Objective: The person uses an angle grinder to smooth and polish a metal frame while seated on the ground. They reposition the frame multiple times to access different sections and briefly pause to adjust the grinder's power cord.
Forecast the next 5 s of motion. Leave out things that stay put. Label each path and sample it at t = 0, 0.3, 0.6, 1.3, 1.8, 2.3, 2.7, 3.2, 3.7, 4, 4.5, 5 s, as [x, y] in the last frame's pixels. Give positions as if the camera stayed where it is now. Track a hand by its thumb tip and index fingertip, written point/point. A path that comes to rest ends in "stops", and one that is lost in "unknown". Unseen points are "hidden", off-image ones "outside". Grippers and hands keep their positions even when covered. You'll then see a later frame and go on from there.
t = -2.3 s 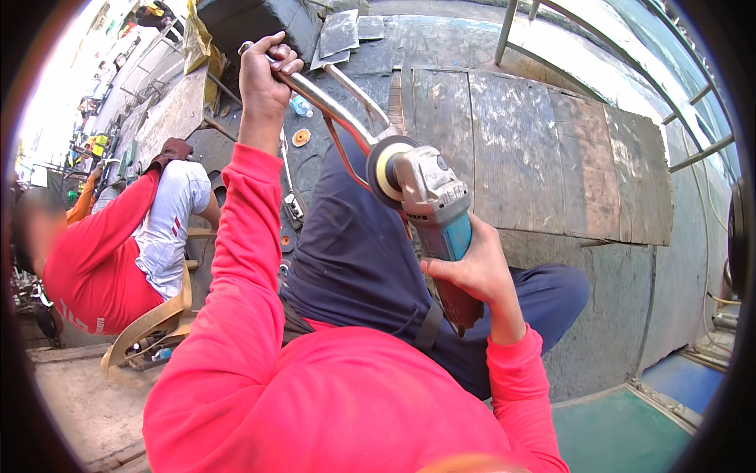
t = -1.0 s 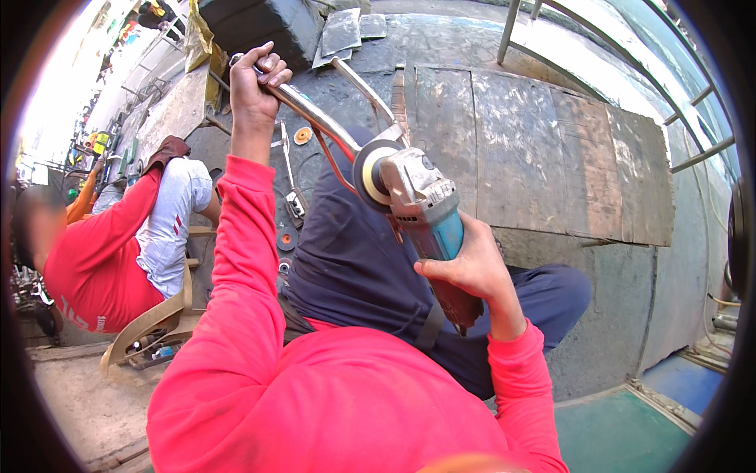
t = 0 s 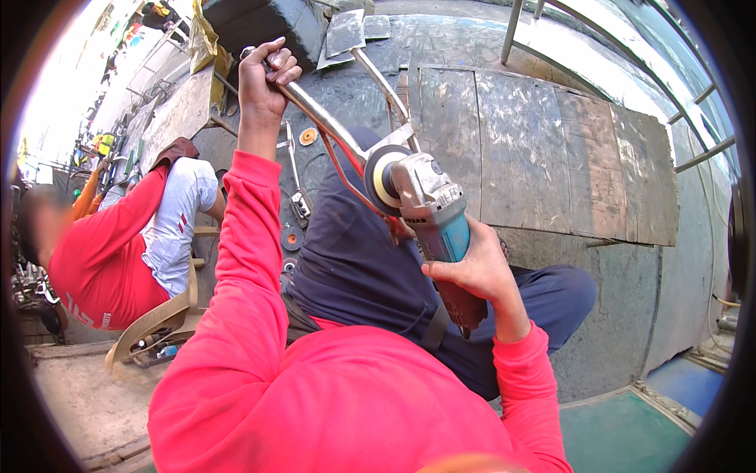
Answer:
teal angle grinder: [441, 231] [437, 227] [435, 223] [438, 223] [446, 216] [461, 210] [466, 212] [465, 215] [472, 209] [479, 202] [468, 198] [465, 189]
chrome tubular metal frame: [360, 140] [362, 137] [362, 138] [364, 136] [366, 131] [379, 117] [386, 113] stops
left hand: [278, 39]/[264, 59] [289, 31]/[276, 48] [287, 34]/[274, 51] [291, 30]/[279, 44] [297, 27]/[285, 39] [319, 12]/[308, 22] stops
right hand: [428, 265]/[438, 223] [428, 264]/[437, 224] [426, 261]/[436, 223] [427, 258]/[436, 225] [431, 250]/[442, 217] [444, 244]/[453, 210] [448, 247]/[458, 212] [448, 249]/[456, 214] [451, 241]/[467, 206] [456, 232]/[473, 200] [446, 226]/[468, 196] [441, 212]/[467, 187]

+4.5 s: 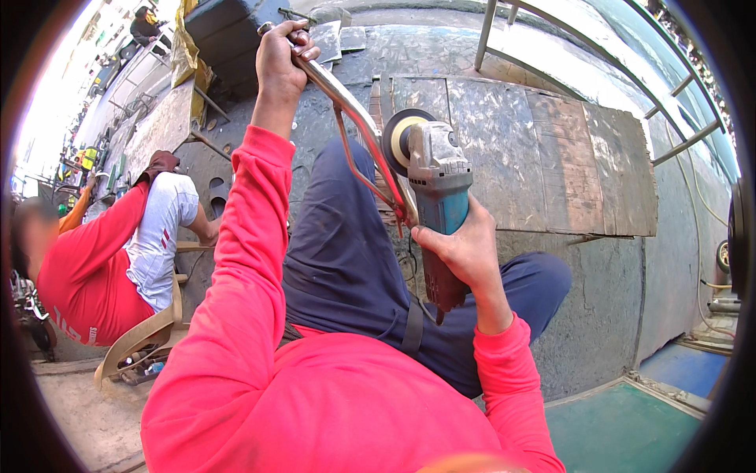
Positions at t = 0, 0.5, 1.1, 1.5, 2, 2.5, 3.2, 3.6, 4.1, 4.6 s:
teal angle grinder: [441, 201] [437, 193] [491, 178] [557, 195] [552, 194] [546, 193] [537, 186] [534, 192] [519, 195] [524, 190]
chrome tubular metal frame: [363, 124] [363, 125] [374, 121] [439, 79] [417, 130] [414, 157] stops
left hand: [301, 22]/[290, 32] [298, 24]/[287, 35] [325, 6]/[313, 15] outside [302, 151]/[318, 154] [357, 241]/[396, 256] [505, 243]/[507, 255] [508, 247]/[510, 264] [518, 238]/[512, 242] [513, 228]/[498, 222]
right hand: [419, 229]/[440, 199] [414, 216]/[439, 191] [468, 188]/[481, 180] [538, 195]/[543, 204] [535, 193]/[537, 201] [531, 190]/[532, 195] [523, 186]/[523, 190] [522, 186]/[516, 192] [540, 176]/[525, 184] [572, 196]/[562, 198]

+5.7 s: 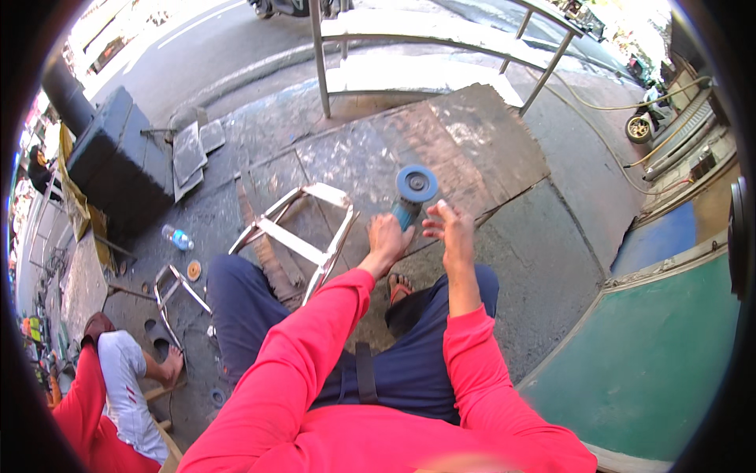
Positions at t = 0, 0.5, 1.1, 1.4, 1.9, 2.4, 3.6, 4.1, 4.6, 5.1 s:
chrome tubular metal frame: [293, 242] [293, 242] [293, 242] [293, 242] [293, 242] [293, 242] [294, 244] [280, 234] [289, 227] [299, 225]
left hand: [411, 230]/[394, 225] [409, 234]/[388, 225] [405, 235]/[386, 226] [404, 236]/[386, 226] [399, 233]/[385, 230] [402, 234]/[394, 229] [247, 238]/[239, 231] [246, 231]/[237, 230] [245, 228]/[236, 226] [259, 216]/[241, 221]
right hand: [441, 202]/[433, 208] [436, 201]/[428, 208] [429, 202]/[423, 210] [425, 203]/[419, 210] [412, 206]/[407, 214] [414, 204]/[407, 210] [306, 301]/[300, 312] [313, 252]/[273, 273] [331, 253]/[287, 280] [345, 267]/[329, 282]

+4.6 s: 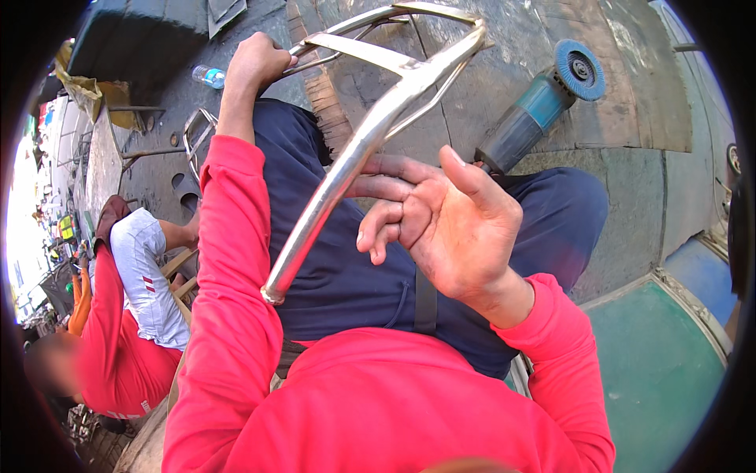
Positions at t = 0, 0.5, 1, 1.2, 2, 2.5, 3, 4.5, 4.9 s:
chrome tubular metal frame: [369, 65] [387, 66] [341, 32] [333, 8] [392, 93] [400, 98] [411, 86] [410, 84] [394, 95]
left hand: [293, 60]/[279, 58] [316, 44]/[288, 52] [270, 14]/[255, 27] outside [402, 14]/[385, 8] [407, 8]/[399, 7] outside [363, 61]/[362, 33] [330, 92]/[329, 60]
right hand: [457, 142]/[356, 164] [460, 156]/[425, 171] [423, 125]/[425, 135] [397, 107]/[396, 123] [413, 126]/[412, 143] [424, 124]/[422, 140] [422, 119]/[419, 135] [375, 152]/[384, 155] [379, 170]/[390, 160]

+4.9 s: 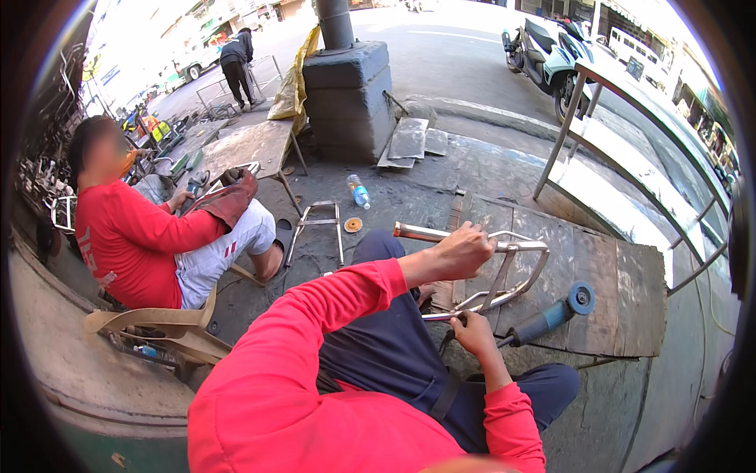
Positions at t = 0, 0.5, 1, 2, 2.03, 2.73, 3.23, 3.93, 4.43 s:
chrome tubular metal frame: [500, 276] [490, 274] [487, 273] [485, 276] [486, 273] [473, 254] [487, 272] [488, 267] [493, 273]
left hand: [472, 261]/[481, 247] [465, 262]/[475, 251] [470, 266]/[477, 250] [470, 277]/[462, 253] [466, 275]/[457, 249] [436, 244]/[424, 232] [437, 271]/[440, 254] [446, 268]/[444, 266] [471, 279]/[455, 278]
right hand: [453, 319]/[458, 320] [452, 322]/[458, 322] [451, 324]/[458, 323] [528, 314]/[529, 315] [529, 314]/[530, 314] [560, 317]/[557, 321] [570, 325]/[564, 332] [552, 308]/[545, 325] [551, 305]/[548, 319]

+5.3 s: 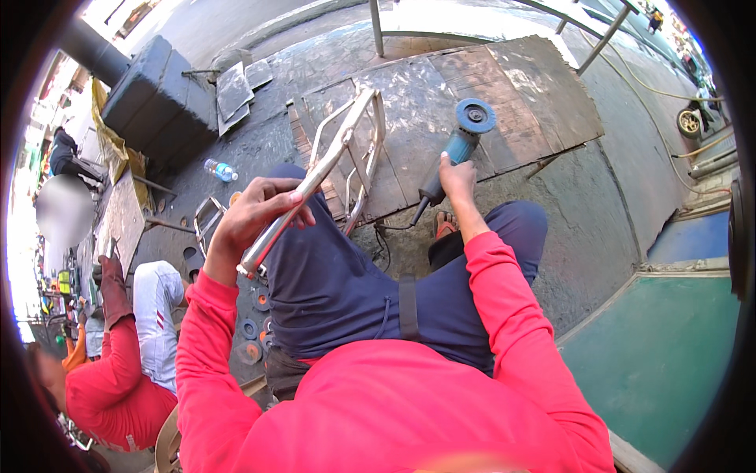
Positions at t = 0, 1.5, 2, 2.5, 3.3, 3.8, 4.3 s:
teal angle grinder: [456, 151] [446, 180] [448, 175] [449, 173] [448, 168] [446, 161] [454, 159]
chrome tubular metal frame: [351, 157] [315, 166] stops
left hand: [302, 193]/[317, 198] [256, 216]/[253, 208] [265, 213]/[247, 211] [273, 186]/[253, 178] [428, 227]/[400, 215] [431, 209]/[412, 210] [437, 207]/[422, 202]
right hand: [443, 155]/[467, 164] [416, 197]/[413, 203] [417, 193]/[414, 198] [412, 194]/[411, 200] [427, 180]/[421, 189] [446, 162]/[422, 168] [458, 159]/[422, 162]

